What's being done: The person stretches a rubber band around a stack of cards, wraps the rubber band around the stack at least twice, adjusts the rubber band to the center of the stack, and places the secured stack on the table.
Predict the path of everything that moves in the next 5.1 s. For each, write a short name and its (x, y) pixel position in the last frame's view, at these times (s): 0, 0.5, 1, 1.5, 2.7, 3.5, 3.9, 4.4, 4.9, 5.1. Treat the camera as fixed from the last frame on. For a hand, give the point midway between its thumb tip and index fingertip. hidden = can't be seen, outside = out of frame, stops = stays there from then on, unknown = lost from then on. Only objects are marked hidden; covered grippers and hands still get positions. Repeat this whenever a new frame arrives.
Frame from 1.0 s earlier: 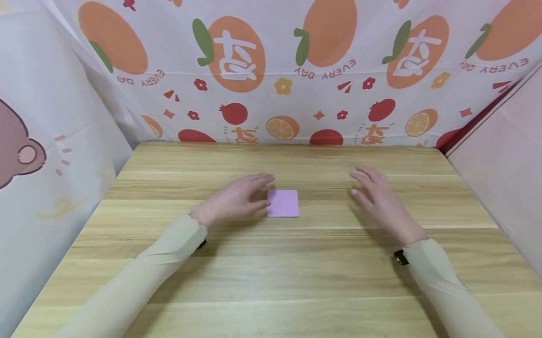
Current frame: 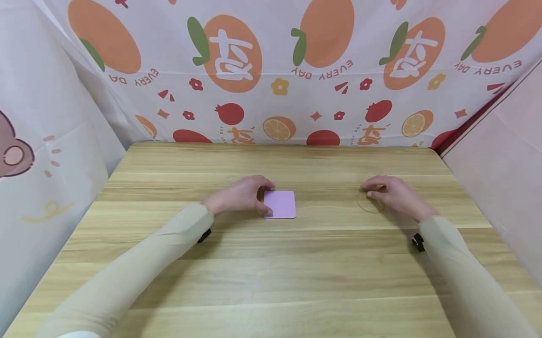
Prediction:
stack of pink cards: (279, 204) (280, 204) (280, 205) (280, 204) (279, 203) (280, 200) (281, 196) stops
thin tan rubber band: (370, 203) (370, 203) (370, 204) (370, 204) (369, 204) (369, 198) (362, 193) (344, 189) (338, 185) (333, 181)
right hand: (352, 192) (351, 191) (350, 193) (350, 194) (351, 194) (351, 191) (343, 189) (330, 186) (324, 176) (318, 174)

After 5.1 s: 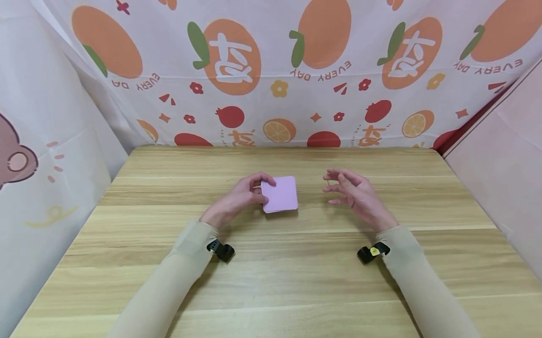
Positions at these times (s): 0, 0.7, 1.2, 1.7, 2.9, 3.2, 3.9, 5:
stack of pink cards: (279, 193) (281, 188) (288, 188) (292, 191) (294, 189) (293, 187) (279, 169) (272, 171)
thin tan rubber band: (332, 181) (320, 176) (309, 176) (304, 180) (306, 180) (305, 179) (291, 172) (285, 173)
left hand: (257, 193) (260, 185) (266, 185) (270, 190) (269, 191) (267, 189) (254, 172) (248, 175)
right hand: (318, 174) (303, 173) (291, 174) (287, 178) (289, 180) (287, 183) (280, 202) (278, 177)

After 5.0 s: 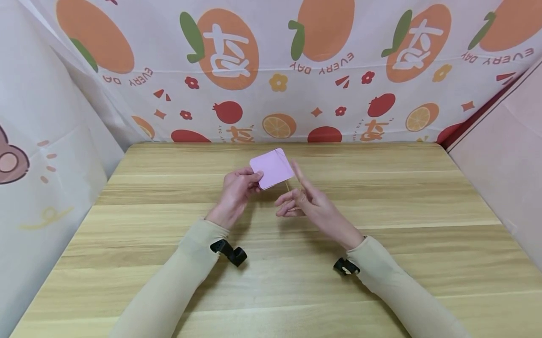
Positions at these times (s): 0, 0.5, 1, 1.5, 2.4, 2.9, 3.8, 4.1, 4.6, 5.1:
stack of pink cards: (272, 169) (277, 172) (274, 171) (277, 168) (289, 184) (294, 191) (286, 178) (281, 173) (278, 178) (278, 177)
thin tan rubber band: (285, 172) (293, 184) (289, 179) (293, 180) (306, 189) (308, 194) (300, 180) (295, 174) (293, 180) (292, 178)
left hand: (247, 173) (252, 176) (250, 175) (251, 172) (262, 185) (271, 195) (260, 177) (256, 175) (253, 174) (251, 172)
right hand: (278, 176) (286, 173) (283, 180) (286, 182) (289, 180) (285, 183) (287, 184) (284, 185) (288, 181) (291, 173)

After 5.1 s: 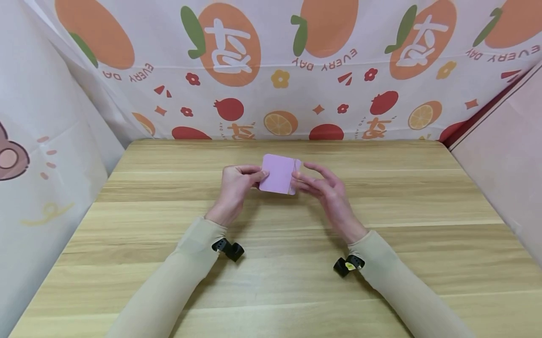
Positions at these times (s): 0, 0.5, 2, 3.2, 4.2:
stack of pink cards: (279, 175) (282, 175) (297, 189) (302, 194) (287, 179)
thin tan rubber band: (293, 177) (293, 177) (309, 189) (313, 194) (299, 177)
left hand: (252, 170) (254, 172) (272, 187) (276, 192) (261, 177)
right hand: (293, 172) (303, 164) (301, 172) (298, 173) (290, 189)

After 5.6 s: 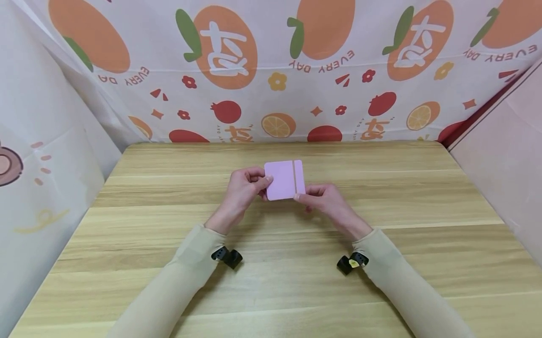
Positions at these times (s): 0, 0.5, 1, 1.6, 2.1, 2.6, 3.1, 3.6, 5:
stack of pink cards: (285, 180) (288, 182) (289, 184) (296, 193) (297, 195) (299, 200) (298, 198) (288, 184) (285, 181)
thin tan rubber band: (295, 178) (297, 180) (298, 183) (305, 193) (305, 196) (306, 200) (306, 198) (295, 184) (292, 179)
left hand: (258, 180) (260, 181) (261, 183) (270, 191) (271, 194) (271, 198) (271, 197) (261, 184) (258, 180)
right hand: (280, 199) (279, 202) (284, 192) (293, 177) (296, 177) (293, 180) (293, 180) (287, 187) (278, 199)

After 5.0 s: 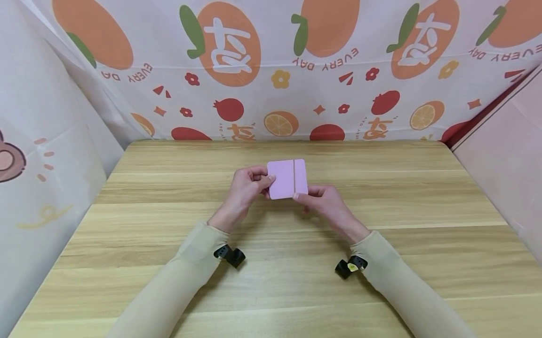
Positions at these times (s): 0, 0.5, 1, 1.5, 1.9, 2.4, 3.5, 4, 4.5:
stack of pink cards: (287, 179) (287, 179) (287, 179) (287, 180) (287, 179) (290, 179) (301, 194) (302, 196) (306, 202)
thin tan rubber band: (295, 177) (294, 178) (294, 177) (294, 179) (294, 178) (296, 178) (307, 194) (307, 197) (308, 203)
left hand: (260, 178) (260, 178) (260, 178) (260, 178) (260, 179) (263, 180) (275, 192) (276, 195) (280, 201)
right hand: (280, 197) (279, 197) (278, 197) (278, 198) (278, 198) (276, 199) (297, 175) (297, 177) (292, 182)

